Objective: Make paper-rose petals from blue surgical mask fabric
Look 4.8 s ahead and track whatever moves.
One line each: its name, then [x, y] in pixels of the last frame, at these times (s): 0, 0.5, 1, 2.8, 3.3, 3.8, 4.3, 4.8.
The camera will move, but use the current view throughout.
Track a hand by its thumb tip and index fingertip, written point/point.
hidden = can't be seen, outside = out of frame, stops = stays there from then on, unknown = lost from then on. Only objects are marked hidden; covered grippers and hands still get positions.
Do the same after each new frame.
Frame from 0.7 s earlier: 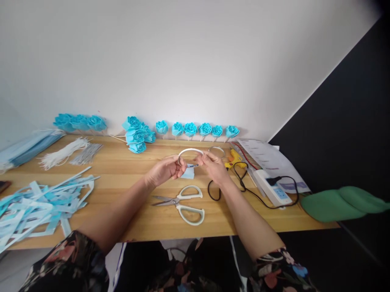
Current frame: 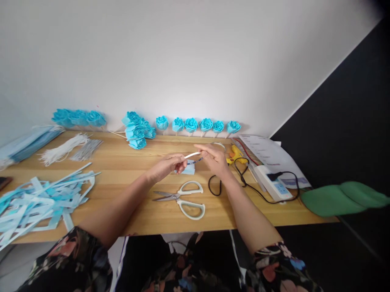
white tape roll: [192, 157] [181, 145] [177, 142] [179, 144] [185, 150] [190, 149] [179, 143] [177, 145]
white-handled scissors: [178, 196] [178, 196] [178, 196] hidden [191, 163] [197, 160] [193, 164] [192, 165]
left hand: [185, 157]/[185, 167] [174, 142]/[178, 156] [170, 139]/[175, 152] [173, 143]/[182, 154] [183, 157]/[184, 163] [182, 154]/[187, 159] [173, 146]/[174, 153] [168, 138]/[173, 153]
right hand: [201, 150]/[193, 146] [239, 155]/[234, 151] [209, 178]/[203, 174] unknown

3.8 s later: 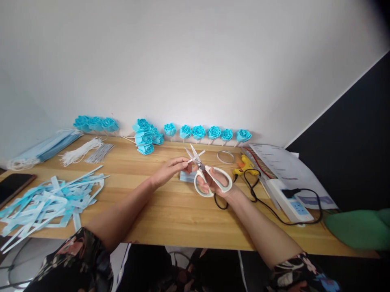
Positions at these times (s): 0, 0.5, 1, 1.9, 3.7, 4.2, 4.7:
white tape roll: [196, 158] [186, 151] [183, 153] [194, 158] stops
left hand: [188, 162]/[193, 168] [179, 154]/[180, 160] [174, 145]/[179, 160] [188, 163]/[190, 172] [184, 159]/[188, 167] [182, 156]/[187, 164] [187, 161]/[188, 165]
right hand: [209, 168]/[198, 174] [207, 177]/[191, 178] [206, 175]/[193, 179] [208, 173]/[199, 179] [208, 176]/[193, 177] [209, 175]/[197, 178] [209, 174]/[197, 178]

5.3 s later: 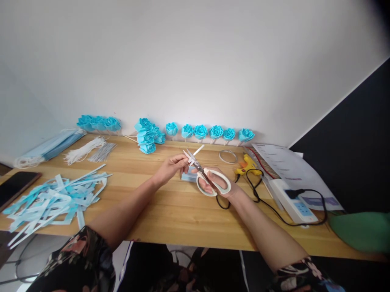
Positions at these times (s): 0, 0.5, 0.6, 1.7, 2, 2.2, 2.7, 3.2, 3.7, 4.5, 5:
white tape roll: [195, 154] [187, 149] [186, 149] [196, 156] [197, 156] [198, 156] [189, 152] [189, 154] [194, 158] stops
white-handled scissors: [202, 170] [203, 170] [202, 171] [203, 172] [204, 170] [203, 171] [202, 173] [201, 174] [201, 173] [204, 171] [198, 178]
left hand: [190, 160]/[190, 167] [178, 148]/[181, 157] [177, 147]/[181, 157] [186, 160]/[189, 165] unknown
right hand: [209, 173]/[196, 175] [211, 173]/[196, 173] [211, 174]/[196, 174] [210, 174]/[195, 176] [211, 172]/[196, 173] [210, 171]/[196, 173] [211, 178]/[193, 175] [209, 176]/[195, 179] [208, 174]/[197, 180] [211, 171]/[196, 175] [203, 182]/[192, 183]

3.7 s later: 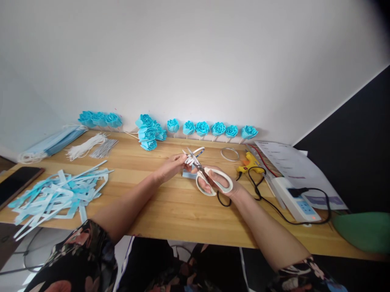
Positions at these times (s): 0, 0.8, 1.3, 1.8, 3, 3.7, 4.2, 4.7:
white tape roll: [196, 155] [198, 153] [195, 152] [190, 148] [197, 151] [218, 148] [229, 156] [229, 156]
white-handled scissors: [202, 170] [206, 168] [199, 175] [203, 171] [207, 169] [260, 135] [271, 167] [217, 162]
left hand: [187, 155]/[191, 164] [189, 155]/[194, 162] [187, 154]/[188, 160] [178, 143]/[185, 156] [187, 154]/[189, 162] [218, 155]/[219, 156] [213, 161]/[214, 162] [191, 172]/[193, 172]
right hand: [210, 171]/[198, 177] [212, 168]/[197, 172] [204, 179]/[193, 180] [210, 172]/[197, 176] [212, 167]/[197, 171] [282, 135]/[258, 131] [273, 170]/[258, 162] [218, 163]/[217, 167]

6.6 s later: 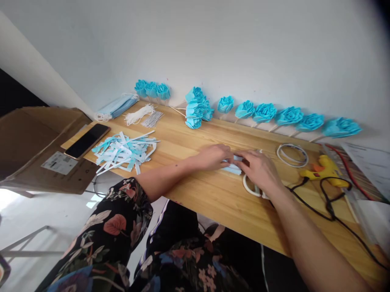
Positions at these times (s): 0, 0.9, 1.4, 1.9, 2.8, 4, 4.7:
rectangular piece of mask fabric: hidden hidden hidden hidden hidden [232, 162] [262, 139]
left hand: [230, 163]/[231, 165] [228, 149]/[227, 152] [232, 156]/[231, 158] [232, 164]/[231, 164] [229, 160]/[238, 146] [228, 146]/[229, 150] [234, 152]/[238, 155]
right hand: [235, 159]/[233, 155] [235, 160]/[236, 160] [237, 158]/[235, 156] [239, 157]/[236, 160] [237, 164]/[233, 155] [236, 160]/[237, 161] [271, 143]/[273, 137]

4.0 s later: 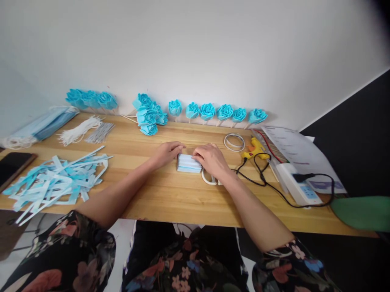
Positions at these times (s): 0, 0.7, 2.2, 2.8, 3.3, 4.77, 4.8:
rectangular piece of mask fabric: [190, 160] [206, 135] [182, 140] [187, 143] [188, 142] stops
right hand: [193, 157]/[194, 158] [212, 138]/[213, 132] [199, 149]/[193, 146] [197, 149]/[197, 150] [198, 149]/[199, 151] [194, 153]/[190, 144] [194, 153]/[190, 143]

